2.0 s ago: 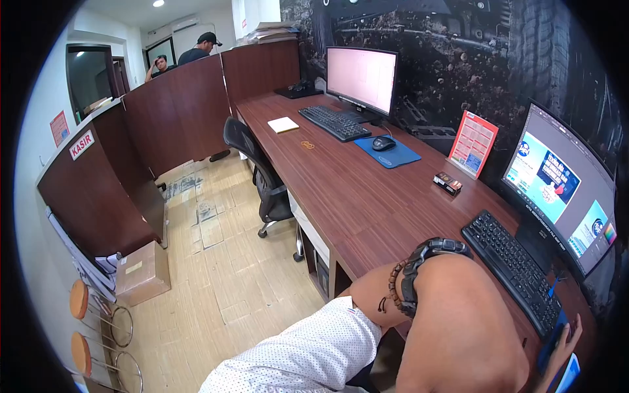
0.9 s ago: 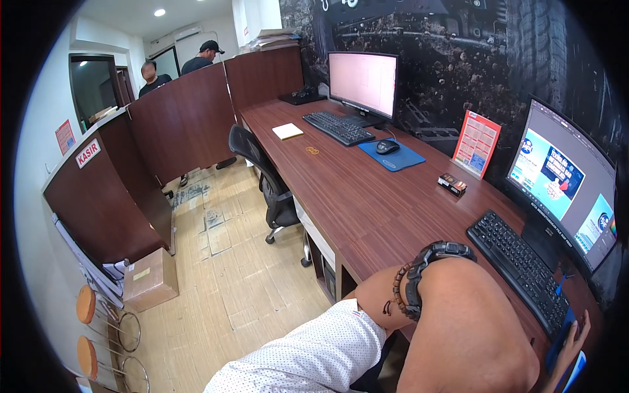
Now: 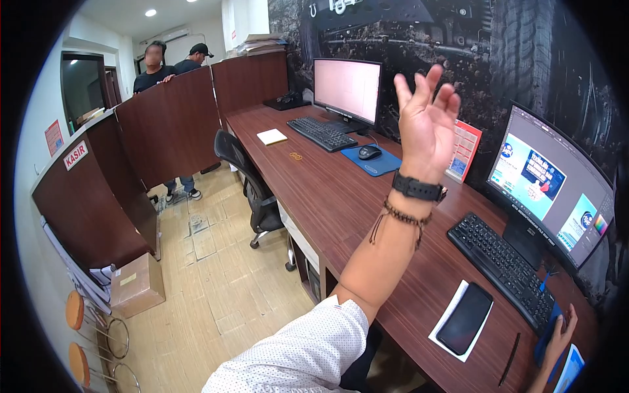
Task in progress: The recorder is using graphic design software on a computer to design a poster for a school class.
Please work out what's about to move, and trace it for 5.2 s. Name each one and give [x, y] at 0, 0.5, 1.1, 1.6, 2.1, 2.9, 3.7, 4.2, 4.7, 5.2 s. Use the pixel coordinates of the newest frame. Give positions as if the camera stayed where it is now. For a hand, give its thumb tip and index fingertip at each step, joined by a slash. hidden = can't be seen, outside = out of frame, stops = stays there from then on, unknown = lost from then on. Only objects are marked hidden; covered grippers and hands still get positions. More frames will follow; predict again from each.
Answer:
left hand: [413, 76]/[401, 72] [419, 101]/[387, 101] [420, 99]/[385, 99] [473, 275]/[491, 286] outside outside outside outside outside [494, 101]/[488, 29]

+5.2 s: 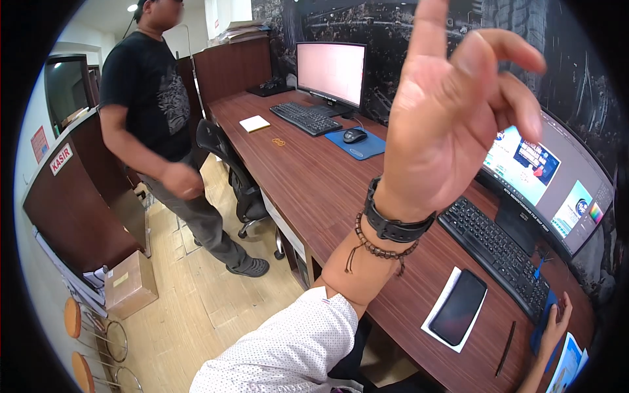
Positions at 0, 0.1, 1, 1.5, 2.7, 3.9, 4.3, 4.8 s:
left hand: [488, 56]/outside [462, 36]/outside outside/[467, 380] outside [334, 32]/[350, 22] outside [514, 259]/[520, 228] [470, 243]/[459, 203]
right hand: [557, 308]/[565, 294] [556, 306]/[564, 293] [553, 307]/[562, 292] [553, 306]/[563, 292] [556, 310]/[565, 297] [551, 315]/[560, 308] stops

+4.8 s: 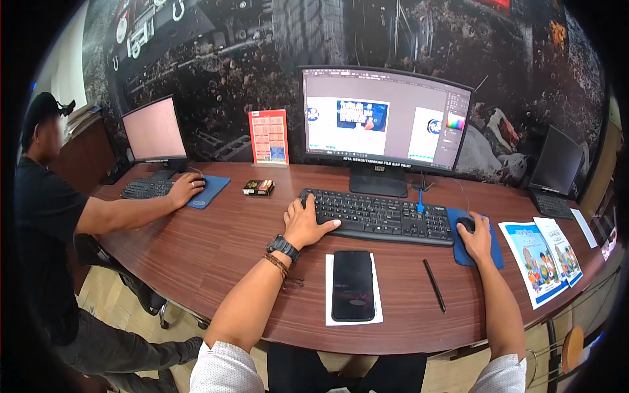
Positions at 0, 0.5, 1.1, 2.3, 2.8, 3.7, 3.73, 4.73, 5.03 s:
left hand: [338, 224]/[309, 196] [339, 228]/[321, 208] [339, 230]/[326, 209] [209, 169]/[179, 130] [292, 181]/[281, 142] [342, 222]/[311, 192] [343, 223]/[312, 193] [336, 230]/[309, 199] [339, 230]/[315, 202]
right hand: [461, 226]/[472, 212] [464, 228]/[469, 217] [463, 228]/[467, 218] [473, 219]/[478, 202] [472, 222]/[476, 205] [466, 227]/[470, 214] [466, 227]/[470, 214] [459, 226]/[467, 212] [462, 230]/[467, 218]

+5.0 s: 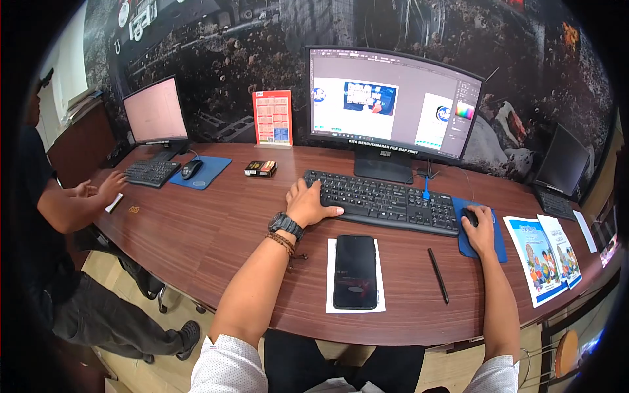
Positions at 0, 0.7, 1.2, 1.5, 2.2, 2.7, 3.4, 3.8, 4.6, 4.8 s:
left hand: [341, 213]/[317, 183] [347, 213]/[336, 194] [340, 207]/[318, 182] [337, 207]/[322, 189] [338, 212]/[327, 197] [342, 208]/[322, 181] [342, 211]/[320, 182] [342, 211]/[320, 183] [345, 212]/[334, 197] [345, 211]/[334, 199]

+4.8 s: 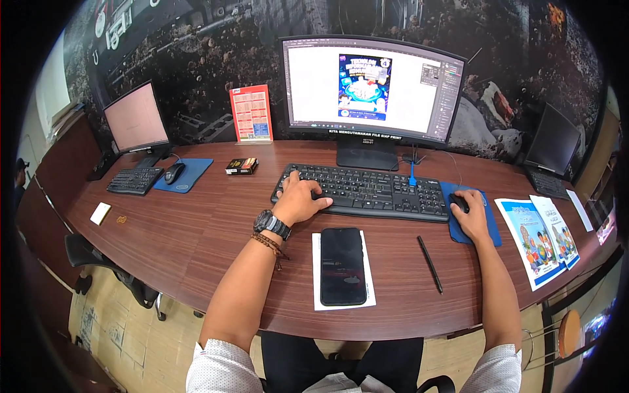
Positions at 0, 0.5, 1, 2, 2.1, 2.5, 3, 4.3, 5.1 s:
left hand: [330, 204]/[318, 193] [327, 203]/[303, 176] [326, 203]/[304, 178] [327, 198]/[313, 184] [326, 197]/[309, 180] unknown
right hand: [455, 207]/[458, 195] [450, 208]/[450, 206] [453, 204]/[456, 199] [457, 207]/[459, 197] stops

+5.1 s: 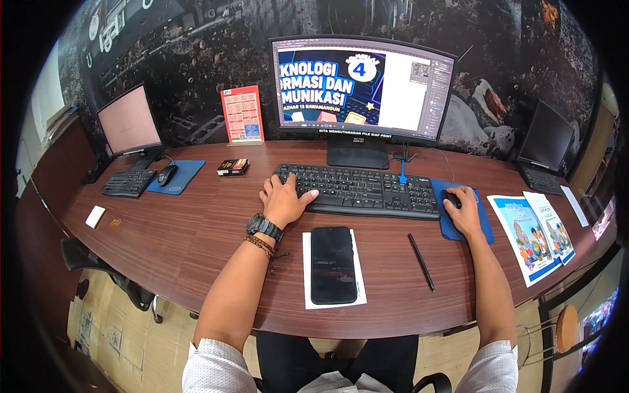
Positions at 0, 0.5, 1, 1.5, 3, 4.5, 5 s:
left hand: [315, 193]/[290, 177] [316, 193]/[290, 177] [316, 194]/[291, 178] [315, 196]/[288, 176] [287, 197]/[291, 175] [304, 188]/[287, 171] [313, 198]/[287, 175]
right hand: [447, 202]/[450, 191] [448, 202]/[451, 191] [448, 202]/[451, 191] [428, 197]/[429, 185] [446, 202]/[450, 189] stops

